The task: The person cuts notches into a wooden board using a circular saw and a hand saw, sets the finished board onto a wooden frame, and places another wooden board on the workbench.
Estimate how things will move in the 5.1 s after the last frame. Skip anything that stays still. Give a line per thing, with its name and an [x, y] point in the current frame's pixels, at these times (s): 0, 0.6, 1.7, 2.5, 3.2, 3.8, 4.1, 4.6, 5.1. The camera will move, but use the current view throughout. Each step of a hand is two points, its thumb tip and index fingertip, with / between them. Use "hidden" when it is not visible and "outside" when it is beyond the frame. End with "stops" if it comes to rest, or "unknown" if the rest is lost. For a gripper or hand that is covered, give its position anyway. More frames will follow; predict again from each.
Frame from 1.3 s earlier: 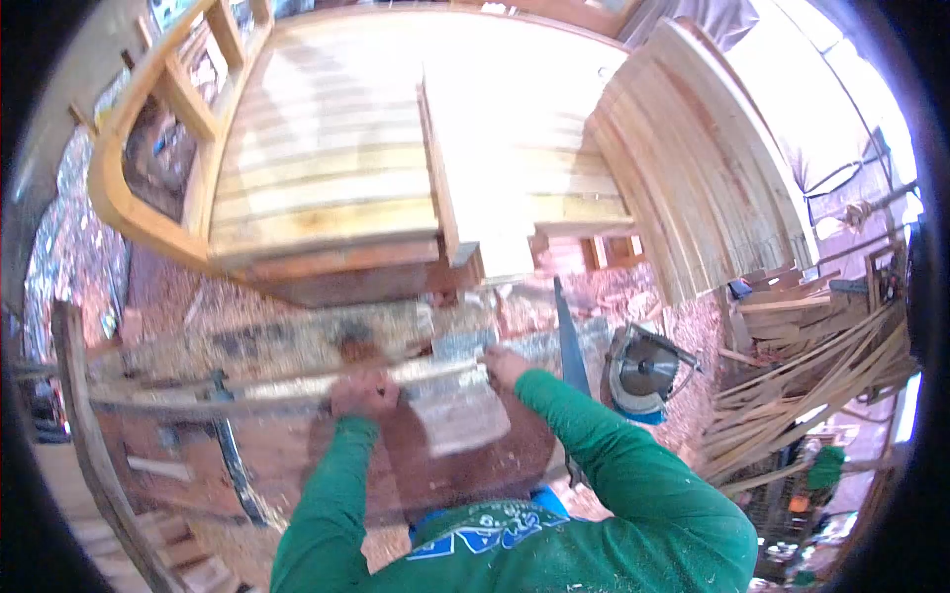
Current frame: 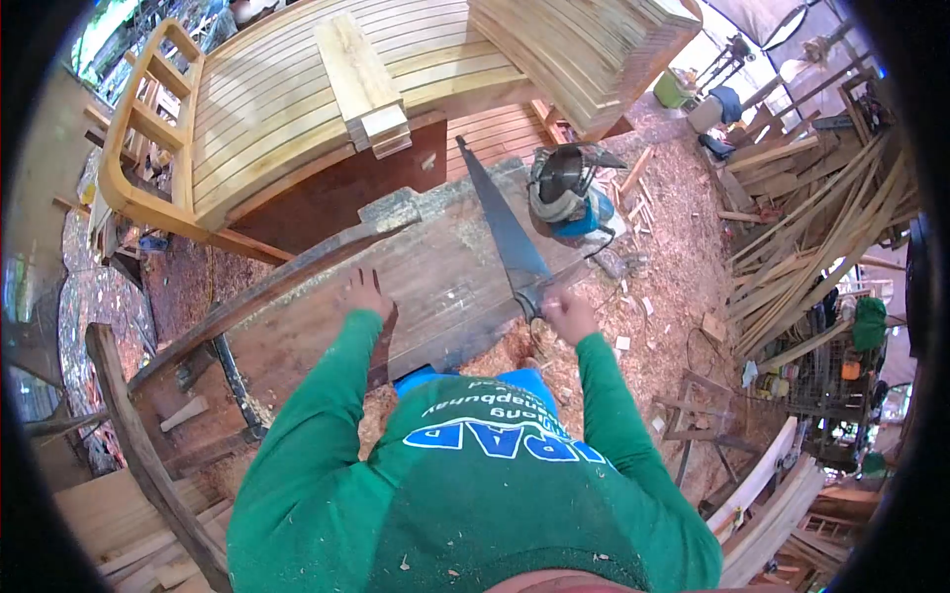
pale wooden board with marked ends: outside outside outside [687, 112] [654, 260] [573, 361] [520, 376] [418, 373] [396, 357]
left hand: [386, 301]/[365, 268] [495, 250]/[480, 236] outside/[642, 3] [761, 245]/[746, 238] [661, 219]/[651, 206] [507, 347]/[512, 345] [444, 369]/[456, 368] [361, 385]/[316, 369] [348, 381]/[313, 369]
right hand: [544, 315]/[551, 305] [636, 421]/[632, 422] [643, 429]/[636, 431] [780, 233]/[764, 209] [723, 385]/[709, 373] [696, 358]/[690, 361] [651, 366]/[651, 367] [533, 360]/[549, 352] [553, 317]/[552, 290]

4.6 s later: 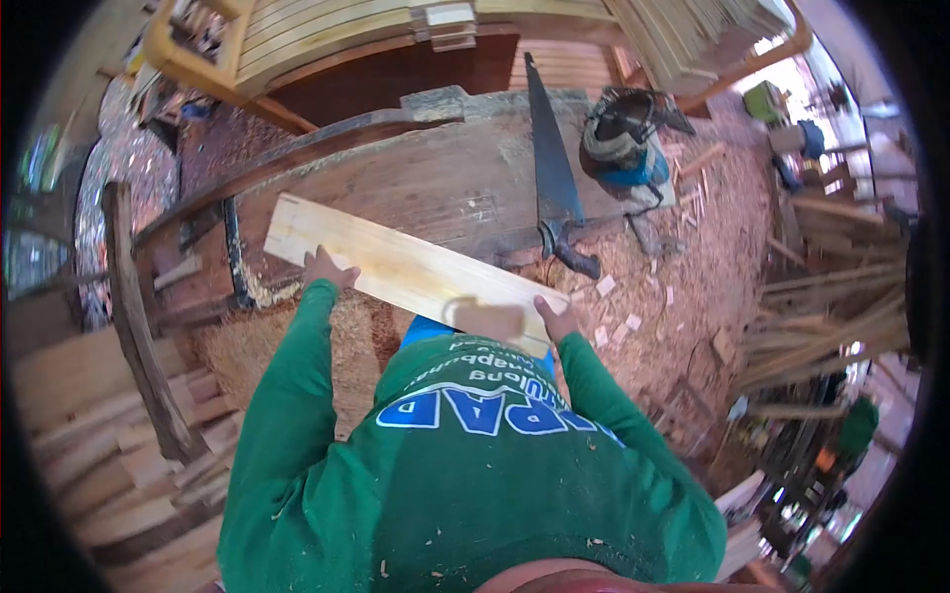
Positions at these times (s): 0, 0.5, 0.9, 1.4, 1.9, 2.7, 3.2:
pale wooden board with marked ends: [416, 276] [399, 254] [399, 247] [396, 228] [386, 217] [377, 198] [393, 212]
hand saw with dark handle: [555, 181] [554, 167] [557, 152] [520, 65] outside outside outside
left hand: [354, 273]/[313, 245] [342, 266]/[312, 246] [357, 272]/[310, 241] [377, 260]/[318, 233] [376, 253]/[318, 230] [285, 234]/[259, 235] [278, 233]/[257, 228]
right hand: [537, 299]/[557, 298] [572, 261]/[580, 233] [567, 246]/[579, 222] [536, 174]/[555, 151] [449, 14]/outside [504, 150]/[508, 126] [524, 243]/[542, 252]

